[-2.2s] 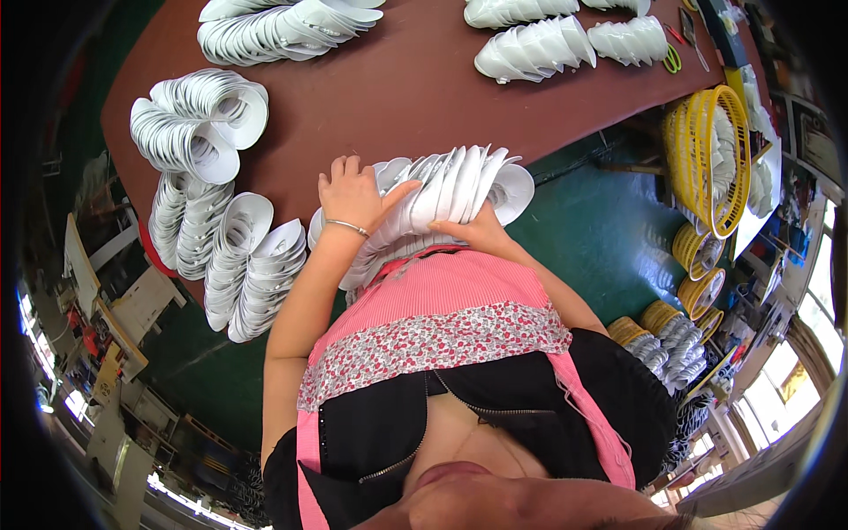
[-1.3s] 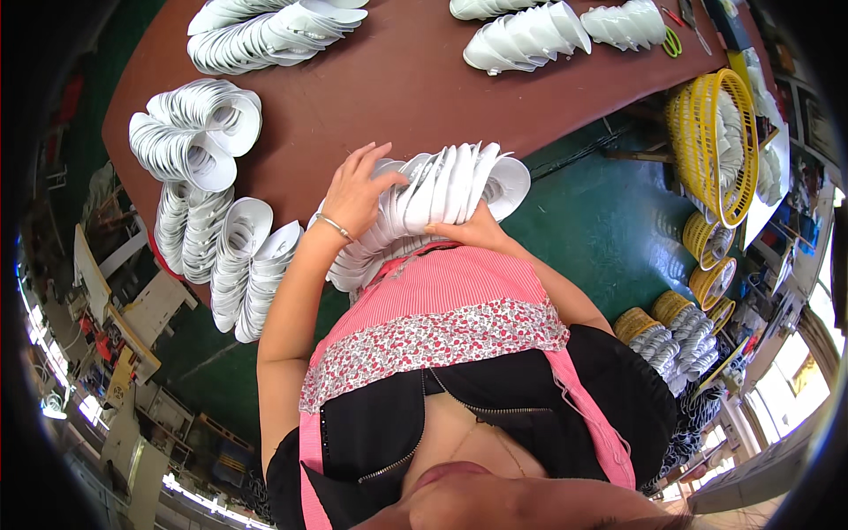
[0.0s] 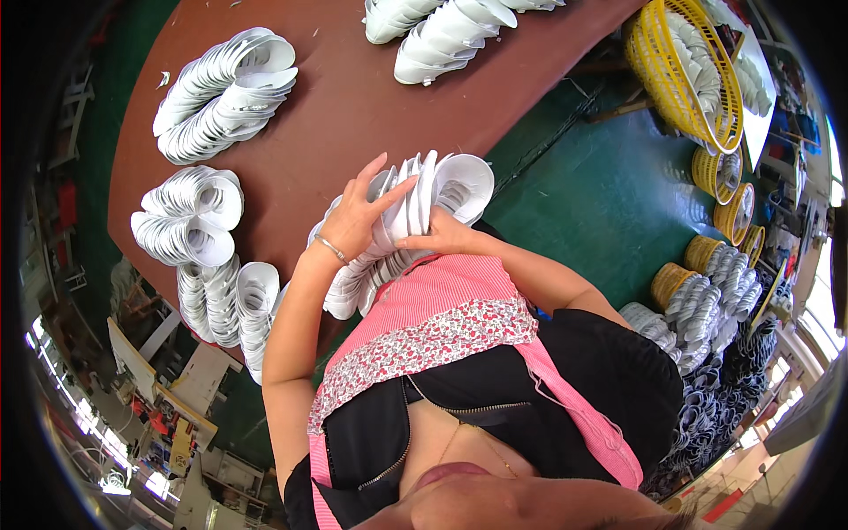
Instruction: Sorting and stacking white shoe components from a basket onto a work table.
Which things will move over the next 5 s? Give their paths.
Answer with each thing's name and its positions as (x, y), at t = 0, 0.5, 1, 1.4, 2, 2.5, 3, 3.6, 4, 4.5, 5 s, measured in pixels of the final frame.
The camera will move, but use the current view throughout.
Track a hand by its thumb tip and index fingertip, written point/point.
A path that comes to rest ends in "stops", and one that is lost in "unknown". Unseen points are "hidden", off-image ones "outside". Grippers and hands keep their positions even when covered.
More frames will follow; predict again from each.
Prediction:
bundle of nested white shoe uppers: (398, 228) (399, 229) (393, 225) (386, 221) (371, 210) (364, 211) (362, 219) (358, 211) stops
left hand: (367, 212)/(411, 182) (366, 210)/(377, 198) (404, 203)/(364, 196) (361, 188)/(350, 189) (309, 157)/(305, 156) (380, 287)/(357, 271) (368, 264)/(350, 246) (357, 276)/(342, 240) (370, 282)/(378, 259) (373, 292)/(379, 277) (377, 287)/(383, 275)
right hand: (402, 244)/(395, 211) (401, 243)/(393, 210) (392, 251)/(387, 215) (382, 246)/(383, 196) (416, 204)/(399, 163) (435, 194)/(439, 166) (408, 291)/(404, 273) (381, 289)/(379, 268) (378, 300)/(369, 272) (395, 280)/(395, 264) (394, 276)/(387, 262)

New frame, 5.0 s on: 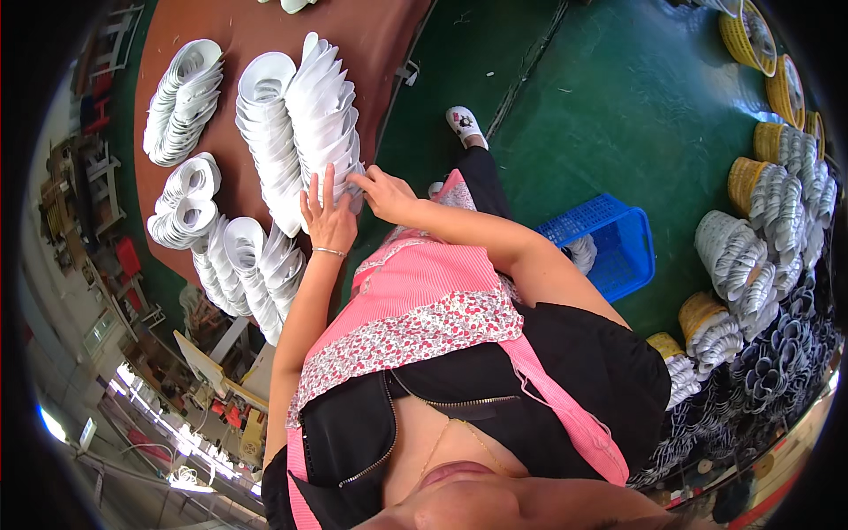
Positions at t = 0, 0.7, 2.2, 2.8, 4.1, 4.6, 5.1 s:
bundle of nested white shoe uppers: (298, 130) (303, 131) (322, 137) (327, 142) (344, 123) (337, 179) (544, 256)
left hand: (344, 209)/(347, 194) (349, 177)/(343, 142) (345, 149)/(347, 134) (347, 140)/(349, 133) (449, 235)/(442, 236) (545, 196)/(545, 197) (644, 173)/(642, 170)
right hand: (366, 195)/(349, 178) (378, 190)/(361, 179) (372, 105)/(359, 86) (382, 114)/(369, 99) (332, 67)/(320, 89) (329, 188)/(307, 186) (562, 292)/(544, 285)

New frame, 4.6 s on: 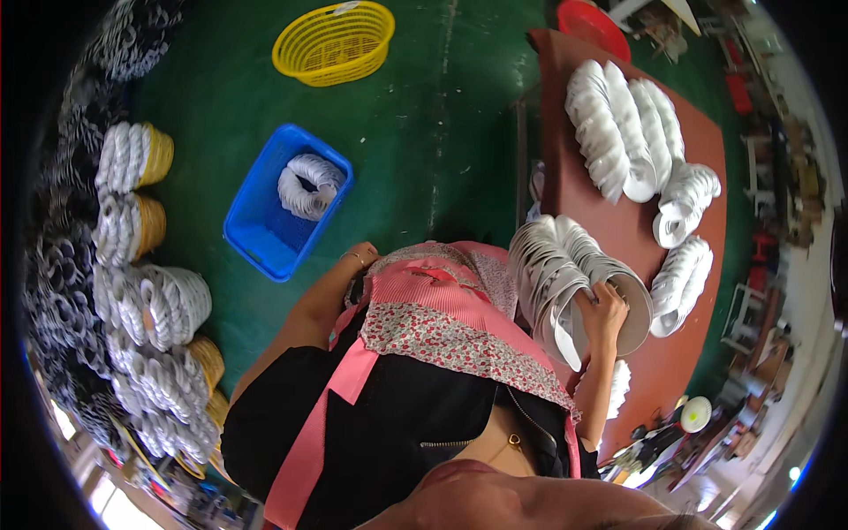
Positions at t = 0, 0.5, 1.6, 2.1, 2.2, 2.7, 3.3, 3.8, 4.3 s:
bundle of nested white shoe uppers: (572, 285) (354, 214) (282, 217) hidden hidden hidden hidden hidden hidden
bundle of nested white shoe uppers: (610, 130) (610, 130) (610, 130) (610, 130) (610, 130) (595, 136) (590, 195) stops
left hand: (379, 260)/(376, 256) (309, 324)/(309, 322) (308, 217)/(305, 217) (492, 164)/(500, 151) (525, 140)/(534, 122) (596, 76)/(571, 72) (567, 145)/(560, 153) (596, 147)/(578, 153) (600, 152)/(583, 139)
right hand: (580, 293)/(595, 296) (330, 213)/(351, 208) (482, 247)/(486, 247) (583, 241)/(586, 235) (601, 218)/(608, 208) (603, 172)/(601, 162) (585, 251)/(587, 239) (585, 219)/(585, 238) (560, 226)/(573, 229)

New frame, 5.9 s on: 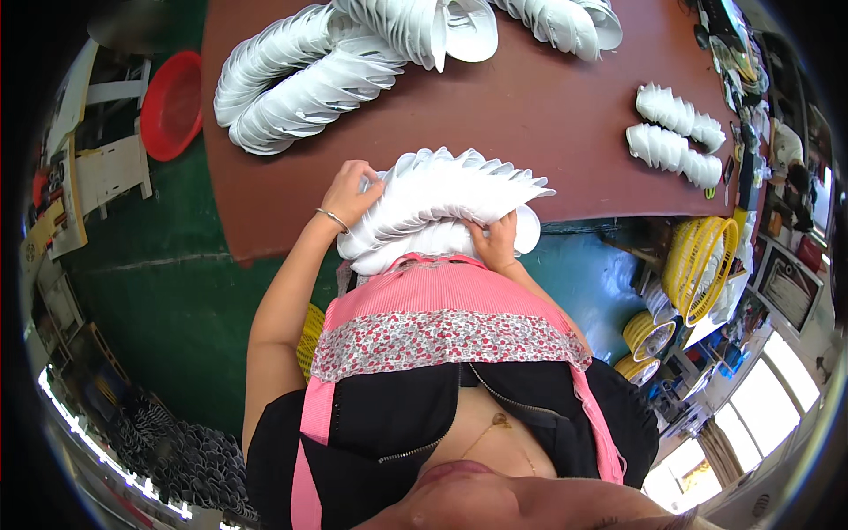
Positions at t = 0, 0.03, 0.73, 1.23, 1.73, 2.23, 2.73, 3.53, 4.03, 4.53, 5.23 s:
bundle of nested white shoe uppers: (437, 212) (437, 211) (455, 213) (462, 216) (463, 217) (466, 217) (466, 216) (449, 214) (433, 207) (418, 187) (413, 186)
left hand: (381, 186)/(377, 176) (380, 185)/(379, 172) (428, 188)/(391, 177) (401, 185)/(393, 169) (404, 188)/(450, 179) (425, 185)/(428, 173) (448, 177)/(475, 170) (462, 153)/(492, 138) (372, 256)/(347, 237) (361, 200)/(352, 202) (349, 206)/(364, 213)
right hand: (469, 222)/(477, 202) (468, 222)/(476, 202) (463, 228)/(473, 207) (462, 230)/(473, 209) (461, 229)/(469, 208) (458, 228)/(466, 210) (458, 223)/(467, 205) (444, 197)/(456, 180) (490, 214)/(502, 186) (485, 169)/(494, 144) (410, 279)/(411, 272)

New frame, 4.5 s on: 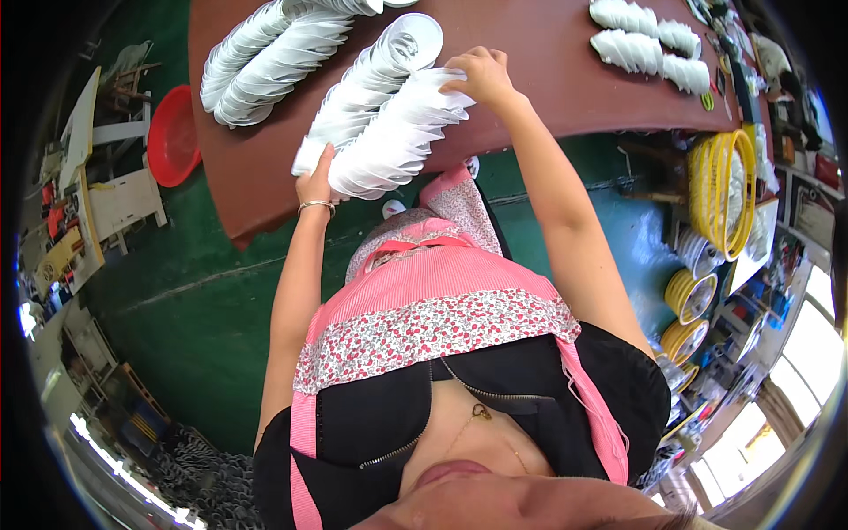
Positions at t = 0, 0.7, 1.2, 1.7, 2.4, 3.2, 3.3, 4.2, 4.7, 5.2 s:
bundle of nested white shoe uppers: (378, 117) (376, 121) (372, 116) (371, 116) (373, 122) (371, 124) (371, 124) (371, 131) stops
left hand: (333, 152)/(330, 163) (326, 165)/(346, 173) (320, 171)/(339, 175) (317, 170)/(335, 172) (318, 177)/(330, 179) (319, 183)/(328, 184) (318, 183)/(328, 183) (318, 185)/(328, 186) (319, 188)/(327, 189) (319, 193)/(325, 193)
right hand: (445, 92)/(448, 69) (397, 223)/(396, 215) (388, 230)/(386, 215) (389, 229)/(383, 214) (402, 220)/(405, 213) (410, 195)/(415, 168) (408, 196)/(412, 175) (417, 168)/(440, 134) (425, 161)/(440, 156) (424, 163)/(441, 155)

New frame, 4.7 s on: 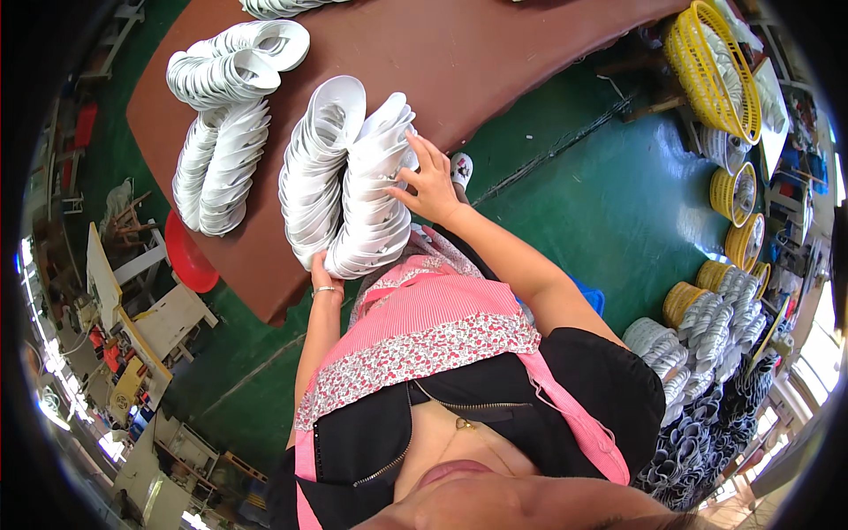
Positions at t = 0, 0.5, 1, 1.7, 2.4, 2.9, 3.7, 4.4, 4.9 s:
bundle of nested white shoe uppers: (344, 179) (348, 182) (350, 182) (353, 188) (417, 274) (518, 341) (520, 335) hidden hidden
left hand: (321, 250)/(330, 246) (322, 254)/(330, 251) (323, 256)/(330, 252) (349, 253)/(333, 265) (559, 272)/(560, 268) (629, 240)/(627, 236) (551, 302)/(553, 302) (420, 242)/(414, 241) (226, 230)/(231, 234)
right hand: (392, 192)/(403, 181) (393, 194)/(405, 178) (398, 181)/(412, 147) (377, 138)/(353, 164) (420, 284)/(401, 279) (524, 352)/(512, 345) (401, 195)/(398, 190) (248, 141)/(230, 133) (252, 115)/(246, 131)

